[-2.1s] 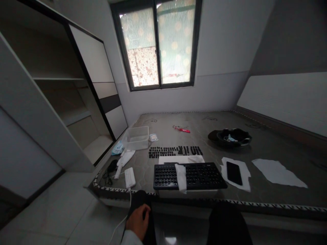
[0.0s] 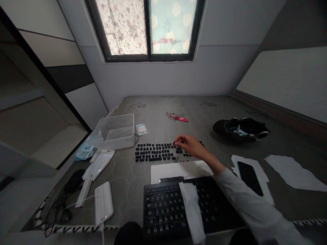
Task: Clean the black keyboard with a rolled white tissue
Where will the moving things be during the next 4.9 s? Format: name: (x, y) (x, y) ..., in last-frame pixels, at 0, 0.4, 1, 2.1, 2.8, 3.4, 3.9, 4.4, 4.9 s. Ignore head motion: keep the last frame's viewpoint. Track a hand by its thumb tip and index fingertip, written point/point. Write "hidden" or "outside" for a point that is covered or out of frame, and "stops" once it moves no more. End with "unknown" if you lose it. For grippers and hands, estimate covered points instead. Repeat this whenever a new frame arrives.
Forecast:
rolled white tissue: (192, 210) (192, 210) (192, 210) (190, 211) outside outside outside outside outside
small black keycap: (174, 144) (182, 243) outside outside outside hidden hidden hidden hidden
right hand: (176, 144)/(176, 144) (183, 242)/(181, 237) outside (196, 217)/(193, 221) outside outside outside outside outside

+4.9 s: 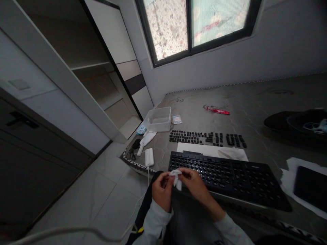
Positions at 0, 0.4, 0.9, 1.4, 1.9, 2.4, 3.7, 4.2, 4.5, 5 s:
rolled white tissue: (177, 178) (176, 176) (177, 177) (177, 176) (183, 187) (189, 181) (230, 167) stops
small black keycap: hidden hidden hidden (172, 179) (173, 177) (179, 178) hidden hidden hidden hidden
left hand: (173, 176)/(172, 174) (168, 175)/(166, 169) (171, 179)/(171, 175) (173, 180)/(173, 176) (171, 178)/(170, 171) (177, 180)/(176, 176) (172, 176)/(176, 178) stops
right hand: (176, 174)/(173, 173) (177, 173)/(173, 173) (176, 174)/(172, 173) (176, 175)/(177, 175) (184, 182)/(178, 179) (180, 181)/(179, 178) (221, 157)/(223, 160) (221, 157)/(224, 160) (221, 157)/(223, 159) (224, 155)/(226, 158)

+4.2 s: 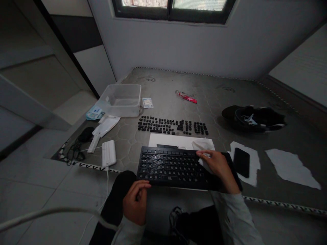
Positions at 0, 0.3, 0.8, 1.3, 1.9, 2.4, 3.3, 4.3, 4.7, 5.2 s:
rolled white tissue: (205, 161) (204, 160) (206, 161) (187, 161) (161, 141) (148, 139) (144, 134) (184, 176) (210, 223) outside
left hand: (144, 187)/(149, 189) (144, 187)/(149, 189) (144, 189)/(150, 191) (179, 174)/(170, 155) (160, 139)/(161, 142) (149, 138)/(151, 138) (145, 134)/(147, 135) (190, 174)/(187, 178) (222, 235)/(214, 227) outside
right hand: (198, 153)/(198, 154) (198, 152)/(198, 154) (202, 151)/(202, 153) (195, 158)/(188, 151) (196, 142)/(195, 140) (186, 124)/(188, 126) (181, 119)/(181, 120) (187, 179)/(188, 173) (217, 227)/(212, 212) outside/(225, 230)

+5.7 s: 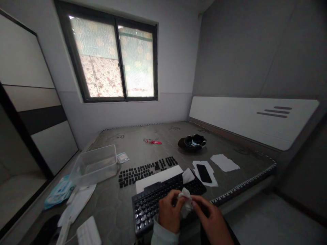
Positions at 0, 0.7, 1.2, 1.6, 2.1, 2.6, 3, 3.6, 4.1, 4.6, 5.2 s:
left hand: (184, 197)/(186, 199) (179, 193)/(185, 193) (179, 195)/(180, 195) (186, 201)/(188, 195) (184, 201)/(187, 201) (190, 205)/(192, 202) (182, 200)/(185, 196) (186, 199)/(188, 195) (186, 199)/(189, 196) (186, 200)/(188, 199) (185, 203)/(184, 202)
right hand: (192, 203)/(189, 199) (186, 206)/(183, 191) (187, 204)/(183, 196) (191, 198)/(188, 195) (187, 202)/(182, 197) (191, 200)/(188, 201) (190, 201)/(186, 196) (193, 201)/(189, 197) (191, 201)/(188, 197) (192, 203)/(191, 200) (185, 206)/(183, 201)

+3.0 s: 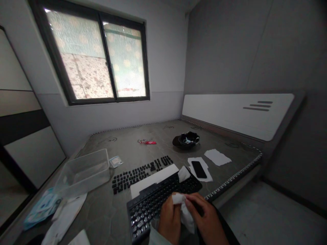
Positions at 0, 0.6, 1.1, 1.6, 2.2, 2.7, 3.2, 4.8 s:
rolled white tissue: (182, 208) (184, 205) (183, 204) (184, 206) (182, 204) (180, 203) (161, 195) (158, 196)
left hand: (179, 201)/(182, 196) (182, 200)/(184, 195) (182, 200)/(185, 197) (182, 201)/(184, 199) (182, 204)/(180, 203) (178, 198)/(177, 200) (159, 192)/(158, 194) (156, 193)/(155, 195)
right hand: (186, 202)/(182, 197) (189, 201)/(185, 197) (187, 202)/(184, 197) (189, 203)/(187, 199) (181, 207)/(179, 202) (184, 205)/(183, 197) (184, 201)/(182, 195) (174, 179)/(172, 181)

